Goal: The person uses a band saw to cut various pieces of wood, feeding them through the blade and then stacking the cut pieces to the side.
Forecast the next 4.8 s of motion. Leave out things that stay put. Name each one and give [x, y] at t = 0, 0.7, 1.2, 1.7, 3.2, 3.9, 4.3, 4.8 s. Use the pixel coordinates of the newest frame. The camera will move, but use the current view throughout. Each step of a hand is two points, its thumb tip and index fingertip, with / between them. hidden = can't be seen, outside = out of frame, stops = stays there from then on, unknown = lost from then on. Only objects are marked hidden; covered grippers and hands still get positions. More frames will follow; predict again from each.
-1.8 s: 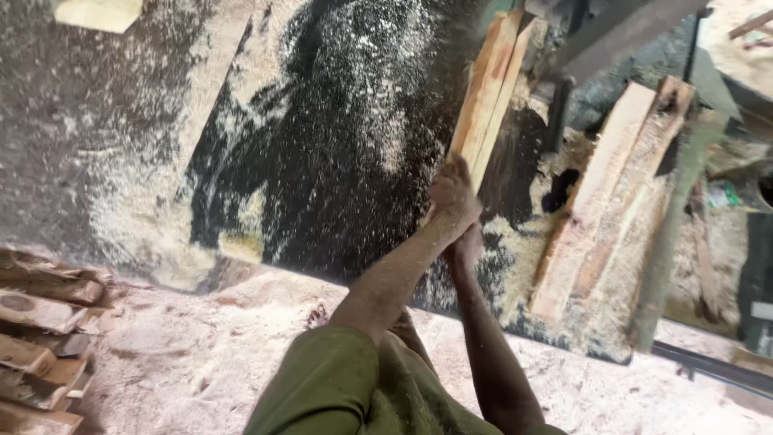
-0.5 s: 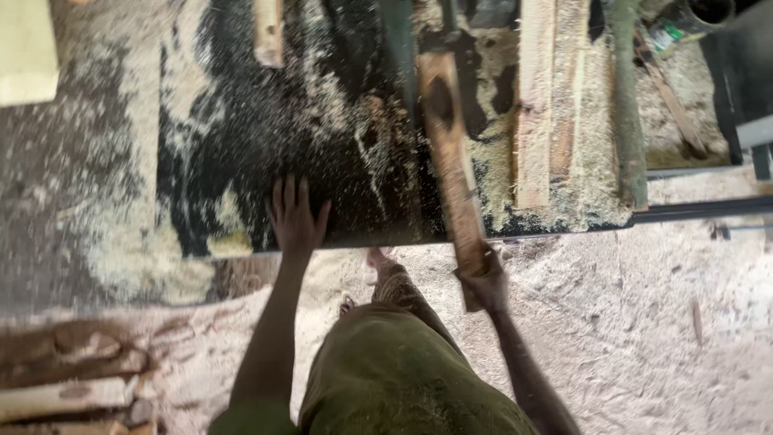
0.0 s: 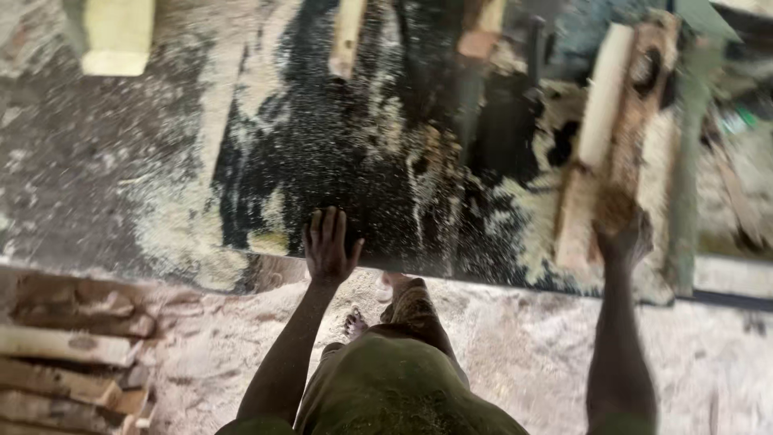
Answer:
brown slat with dark oval knot hole: [633, 133] [603, 157] stops
reddish bark-edged wood piece: [478, 30] [455, 27] [456, 40] [460, 76] [380, 61] [365, 15] [365, 15] hidden
pale slat with pinkish end: hidden [471, 40] [471, 50] [472, 73] [517, 225] [577, 153] stops
orange-brown slab with dark hollow: hidden hidden hidden hidden hidden [468, 56] [471, 63] [452, 117]
pale slat with dark hollow and knot: hidden hidden hidden hidden hidden [483, 61] [486, 70] [465, 116]
left hand: [361, 239]/[341, 212] [471, 103]/[441, 78] [477, 103]/[449, 65] [473, 151]/[446, 113] [382, 158]/[347, 130] [354, 237]/[334, 210] [348, 257]/[329, 230] [350, 260]/[330, 235]
right hand: [582, 232]/[615, 209] [456, 127]/[481, 111] [462, 129]/[482, 130] [460, 169]/[475, 168] [489, 297]/[527, 282] [463, 143]/[497, 122] [461, 96]/[489, 97] [445, 169]/[470, 165]

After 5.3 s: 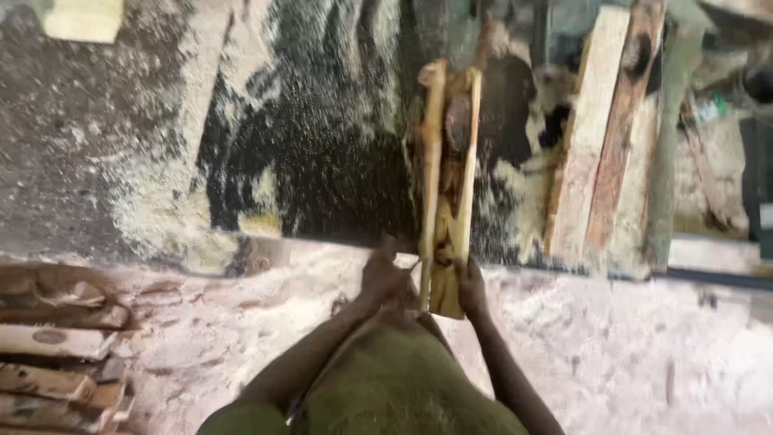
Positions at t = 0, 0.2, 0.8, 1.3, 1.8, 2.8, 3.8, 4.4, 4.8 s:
orange-brown slab with dark hollow: [431, 181] [419, 183] [381, 198] [422, 189] [596, 230] [646, 182] stops
pale slat with dark hollow and knot: [458, 193] [469, 212] [648, 111] [627, 143] stops
narrow-waisted pale offcut: hidden hidden hidden hidden hidden [451, 40] [459, 80] [431, 197] [439, 193]
pale rough-sawn slat: hidden hidden hidden hidden hidden [469, 63] [476, 81] [462, 207] [552, 169]
left hand: [412, 258]/[392, 231] [423, 263]/[407, 242] [350, 273]/[346, 271] [407, 254]/[412, 256] [359, 295]/[347, 290] [464, 101]/[439, 86] [469, 171]/[451, 136] [432, 280]/[399, 241] [413, 287]/[403, 271]
right hand: [456, 257]/[458, 253] [459, 284]/[478, 269] [590, 186]/[620, 178] [412, 243]/[425, 211] [551, 288]/[570, 264] [450, 107]/[477, 90] [447, 174]/[464, 171] [440, 297]/[463, 279] [517, 265]/[551, 254]

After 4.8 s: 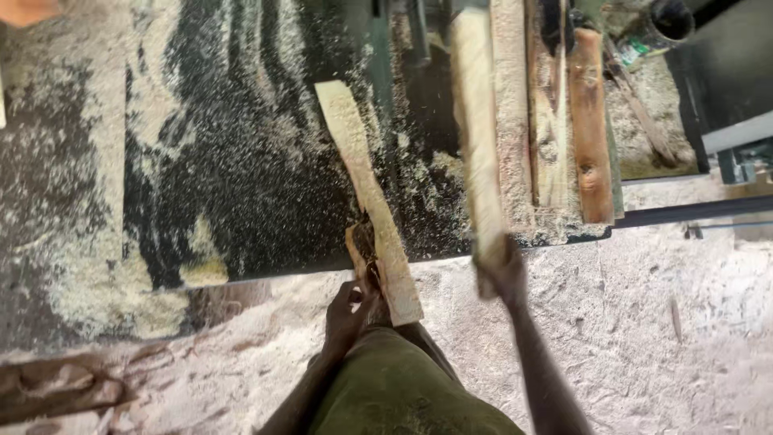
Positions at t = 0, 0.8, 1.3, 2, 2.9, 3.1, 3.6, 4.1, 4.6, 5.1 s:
narrow-waisted pale offcut: [368, 199] [369, 191] [524, 181] [575, 118] [579, 125] stops
pale rough-sawn slat: [479, 151] [528, 106] stops
orange-edged wood piece with bark: hidden hidden [359, 37] [359, 37] [349, 86] [343, 103] [334, 153] [322, 217] [237, 73] [173, 29]
straight yellowish slat: hidden hidden hidden hidden [342, 73] [335, 92] [330, 154] [351, 234] [390, 246] [507, 76]
left hand: [374, 296]/[363, 283] [366, 299]/[358, 297] [321, 348]/[301, 353] [315, 337]/[307, 333] [254, 283]/[233, 280] [255, 280]/[234, 278] [247, 246]/[225, 241] [368, 294]/[357, 279] [250, 126]/[206, 118] [291, 241]/[257, 219]
right hand: [474, 251]/[506, 233] [371, 284]/[399, 239] [504, 284]/[524, 256] [509, 157]/[540, 132] [371, 127]/[409, 111] [368, 155]/[405, 132] [357, 228]/[405, 198] [411, 269]/[414, 257] [408, 289]/[441, 249] [485, 154]/[509, 125]

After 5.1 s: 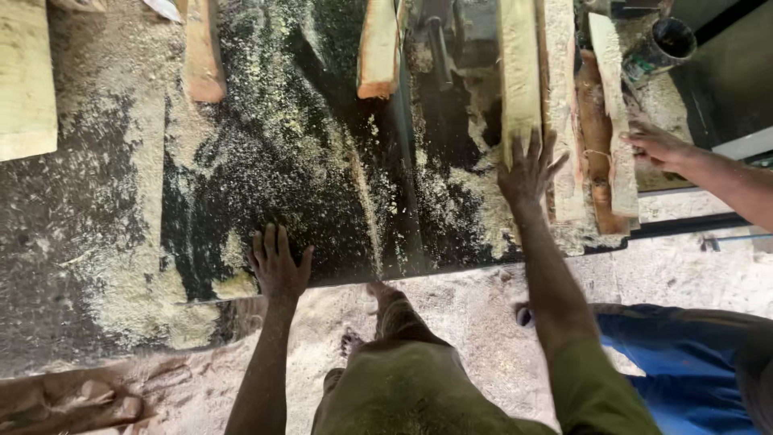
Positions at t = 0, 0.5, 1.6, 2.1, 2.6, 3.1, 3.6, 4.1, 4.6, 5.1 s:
straight yellowish slat: [521, 85] [481, 119] stops
long curved slab with flared end: [378, 46] [378, 46] [362, 125] [365, 144] [346, 192] [335, 256] [262, 123] [203, 99] stops
long pinkish slat with rounded end: hidden hidden [378, 115] [379, 140] [365, 193] [417, 227] [463, 220] [479, 129] [447, 156] [447, 156]
left hand: [312, 248]/[279, 227] [314, 244]/[280, 227] [394, 232]/[364, 187] [411, 248]/[373, 214] [391, 325]/[352, 273] [382, 348]/[356, 319] [300, 183]/[274, 180] [329, 362]/[309, 350] [279, 273]/[256, 262] [268, 283]/[243, 276]
right hand: [498, 159]/[520, 130] [490, 174]/[511, 146] [364, 161]/[409, 130] [371, 183]/[417, 147] [357, 241]/[412, 202] [454, 282]/[460, 263] [461, 300]/[496, 270] [466, 160]/[467, 141] [408, 230]/[415, 203] [395, 228]/[405, 200]

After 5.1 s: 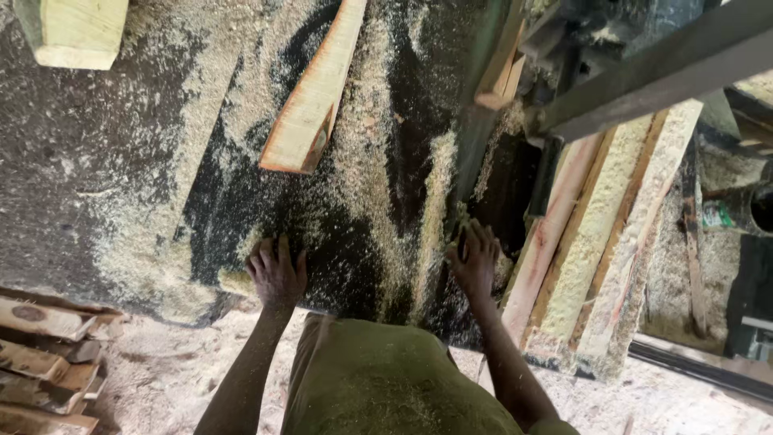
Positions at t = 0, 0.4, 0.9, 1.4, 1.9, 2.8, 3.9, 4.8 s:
long curved slab with flared end: [316, 85] [316, 85] [316, 85] [316, 85] [316, 85] [316, 85] [316, 85] [454, 112]
thin slab with dark bark: [498, 60] [493, 93] [487, 111] [491, 140] [439, 215] [419, 244] [708, 252] [708, 252]
wide yellow slat: hidden [511, 111] [507, 110] [507, 143] [466, 226] [579, 199] stops
left hand: [303, 253]/[280, 236] [300, 264]/[278, 247] [304, 263]/[282, 247] [313, 244]/[290, 228] [412, 294]/[397, 272] [385, 340]/[370, 308] [297, 235]/[279, 217] [307, 230]/[283, 213]
right hand: [448, 246]/[471, 221] [486, 118]/[515, 114] [476, 129]/[510, 127] [463, 179]/[502, 174] [461, 288]/[467, 273] [490, 246]/[531, 228] [583, 208]/[624, 195] [447, 134]/[506, 129]

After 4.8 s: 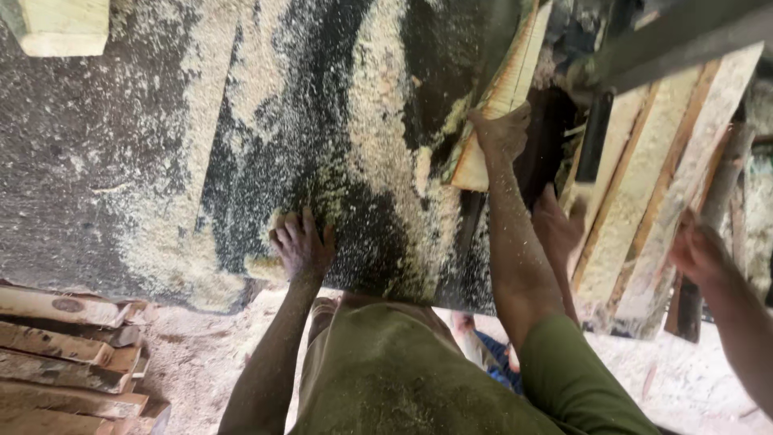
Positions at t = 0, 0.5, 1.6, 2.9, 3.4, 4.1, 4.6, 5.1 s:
long curved slab with flared end: [498, 97] [517, 172] [443, 267] [431, 255] [496, 307] [725, 324] [726, 178] [709, 207]
long whitish slat with red spot: [522, 91] [535, 143] [494, 216] [658, 211] stops
left hand: [329, 224]/[303, 208] [345, 205]/[319, 189] [383, 321]/[384, 294] [426, 331]/[420, 307] [443, 315]/[436, 292] [518, 335]/[530, 298] [335, 257]/[318, 237] [278, 225]/[252, 224]
right hand: [469, 113]/[531, 104] [470, 177]/[529, 165] [484, 281]/[489, 264] [436, 259]/[428, 228] [497, 385]/[514, 347] [616, 375]/[643, 371] [655, 258]/[714, 253] [503, 182]/[549, 152]

